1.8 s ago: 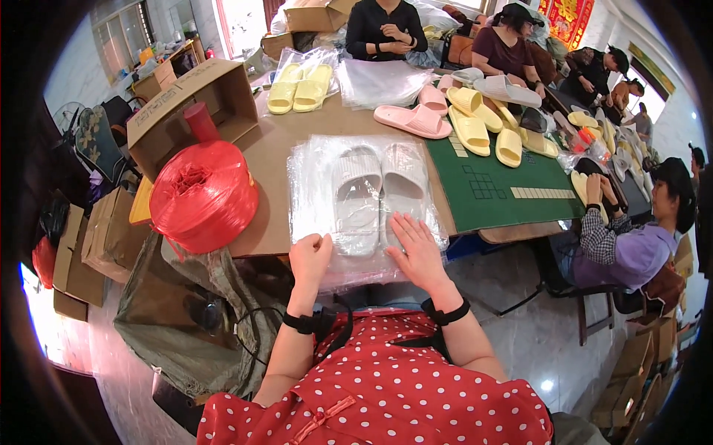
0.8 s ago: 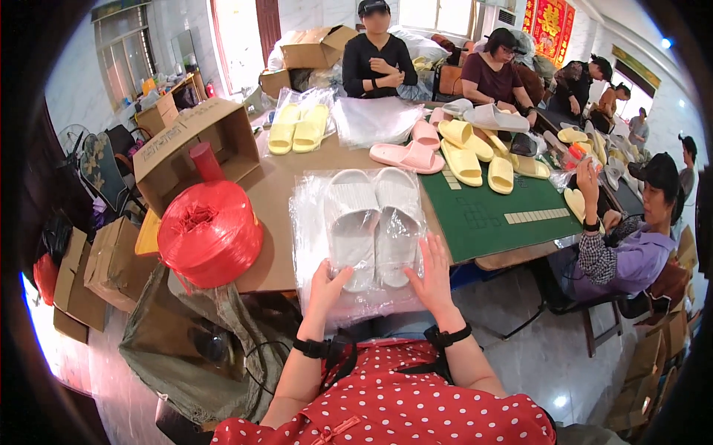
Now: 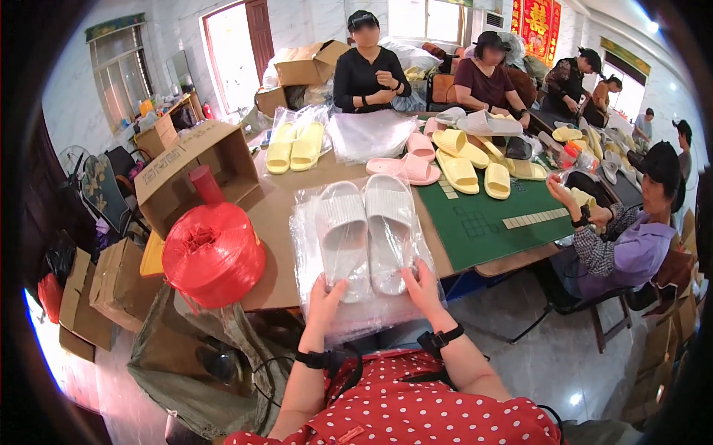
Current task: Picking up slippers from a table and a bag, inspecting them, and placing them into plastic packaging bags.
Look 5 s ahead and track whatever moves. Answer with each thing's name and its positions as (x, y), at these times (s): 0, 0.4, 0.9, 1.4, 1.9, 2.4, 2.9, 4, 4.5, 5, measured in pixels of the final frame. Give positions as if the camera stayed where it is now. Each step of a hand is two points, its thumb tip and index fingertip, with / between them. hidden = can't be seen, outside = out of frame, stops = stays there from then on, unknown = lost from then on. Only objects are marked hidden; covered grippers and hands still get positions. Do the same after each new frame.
bagged pair of white slippers: (367, 236) (366, 236) (359, 236) (363, 235) (361, 232) (363, 222) (378, 221) (216, 362) hidden hidden
left hand: (342, 281)/(336, 272) (342, 281)/(337, 274) (333, 282)/(326, 273) (339, 280)/(332, 273) (335, 282)/(326, 271) (333, 285)/(323, 271) (363, 301)/(363, 280) (250, 373)/(239, 373) (258, 365)/(262, 370) (228, 325)/(211, 314)

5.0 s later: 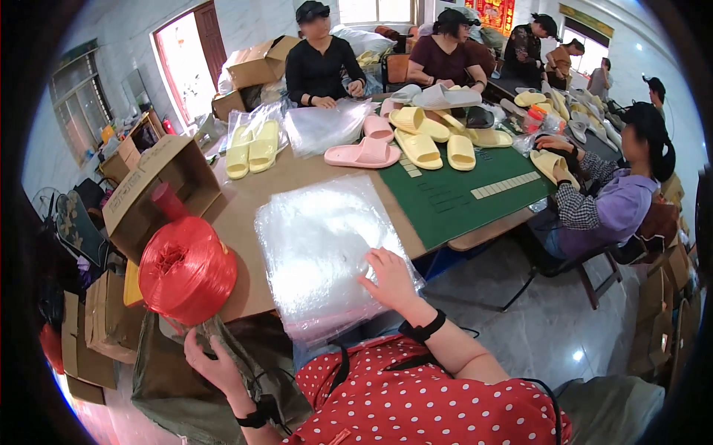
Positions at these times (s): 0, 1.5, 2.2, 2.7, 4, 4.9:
pair of yellow slippers: (439, 150) (439, 150) (436, 152) (435, 194) (448, 205) (446, 213)
left hand: (213, 339)/(194, 330) (325, 297)/(323, 278) (325, 300)/(322, 281) (322, 291)/(318, 271) stops
right hand: (362, 279)/(368, 255) (414, 152)/(419, 134) (414, 166)/(421, 148) (405, 206)/(416, 198) (441, 187)/(451, 186) (448, 213)/(454, 199)

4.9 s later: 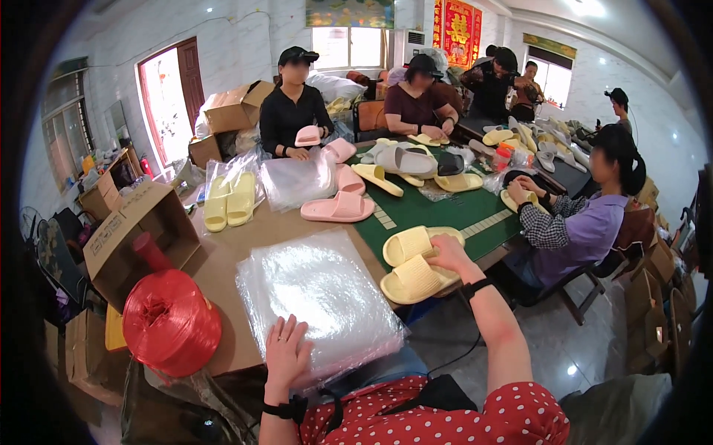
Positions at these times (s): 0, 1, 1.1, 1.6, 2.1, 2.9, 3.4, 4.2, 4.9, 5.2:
pair of yellow slippers: (422, 263) (335, 304) (337, 305) (324, 311) (329, 304) (327, 309) (327, 309) (328, 309) (329, 315) (329, 316)
right hand: (425, 262)/(429, 248) (334, 311)/(342, 296) (337, 307)/(344, 298) (319, 315)/(328, 306) (322, 301)/(331, 303) (336, 358)/(326, 324) (326, 355)/(323, 338) (329, 359)/(340, 349) (342, 334)/(353, 319) (338, 325)/(338, 316)

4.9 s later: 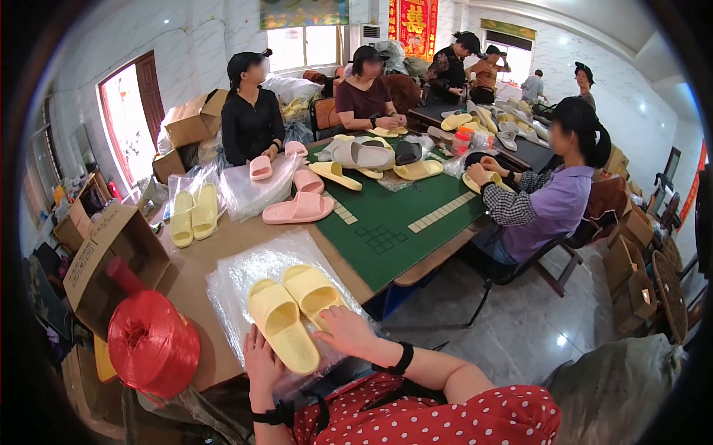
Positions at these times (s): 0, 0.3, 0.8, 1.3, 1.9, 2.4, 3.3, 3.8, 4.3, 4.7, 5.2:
right hand: (316, 333)/(324, 317) (312, 324)/(310, 315) (302, 320)/(304, 317) (287, 319)/(300, 313) (294, 307)/(306, 308) (295, 315)/(310, 316) (304, 308)/(318, 310) stops

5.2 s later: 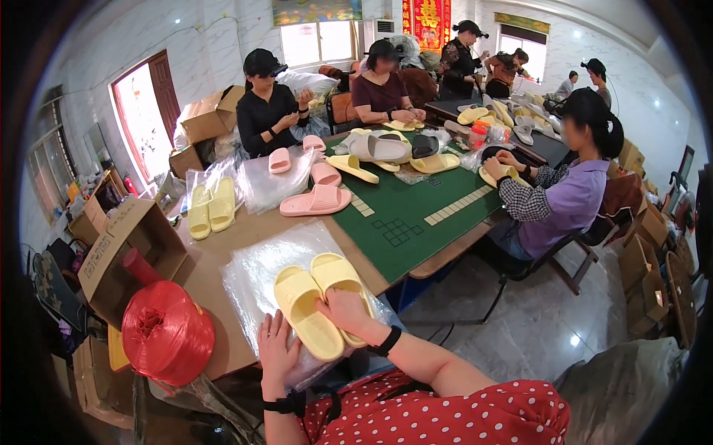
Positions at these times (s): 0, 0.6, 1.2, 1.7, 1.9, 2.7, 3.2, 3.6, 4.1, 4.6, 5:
pair of yellow slippers: (324, 305) (338, 301) (412, 270) (410, 273) (405, 278) (394, 289) (370, 314) (354, 341) (355, 336) (315, 290) (291, 282)
left hand: (299, 339)/(287, 316) (308, 342)/(291, 317) (325, 334)/(309, 305) (326, 332)/(306, 303) (315, 333)/(304, 313) (292, 308)/(290, 311) (303, 317)/(299, 315) (291, 305)/(291, 305) (309, 311)/(313, 298) (332, 323)/(343, 308) (292, 332)/(292, 322)
right hand: (316, 300)/(330, 302) (335, 294)/(348, 296) (419, 264)/(416, 257) (414, 267)/(413, 263) (407, 273)/(408, 269) (396, 283)/(396, 279) (370, 309)/(374, 305) (357, 339)/(369, 334) (352, 333)/(369, 329) (316, 293)/(330, 293) (296, 312)/(294, 286)

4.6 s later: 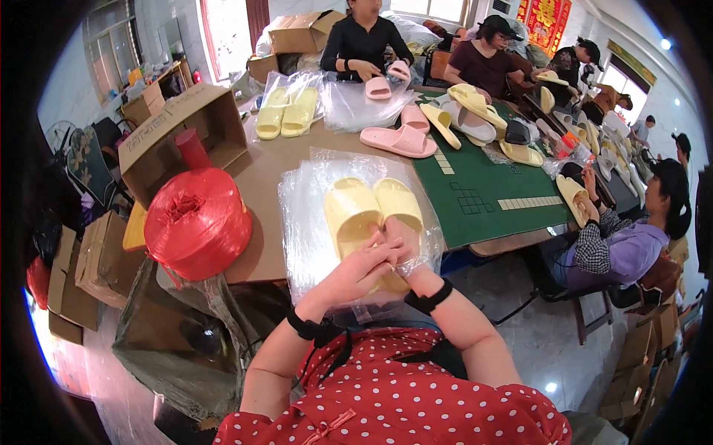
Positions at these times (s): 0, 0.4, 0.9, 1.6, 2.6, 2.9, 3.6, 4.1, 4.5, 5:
pair of yellow slippers: (374, 226) (355, 209) (352, 216) stops
clear plastic bag: (365, 228) (359, 230) (359, 235) (359, 235) (356, 222) stops
left hand: (386, 265)/(403, 255) (341, 261)/(344, 250) (324, 269)/(300, 244) (300, 288)/(311, 264) (309, 243)/(308, 258) (309, 244)/(304, 236) (338, 258)/(331, 235) (338, 258)/(331, 235) (338, 259)/(331, 237) (341, 254)/(330, 234)
right hand: (374, 229)/(387, 234) (348, 241)/(358, 214) (445, 241)/(449, 232) (430, 277)/(417, 261) (421, 233)/(429, 238) (403, 240)/(415, 210) (376, 255)/(389, 224) stops

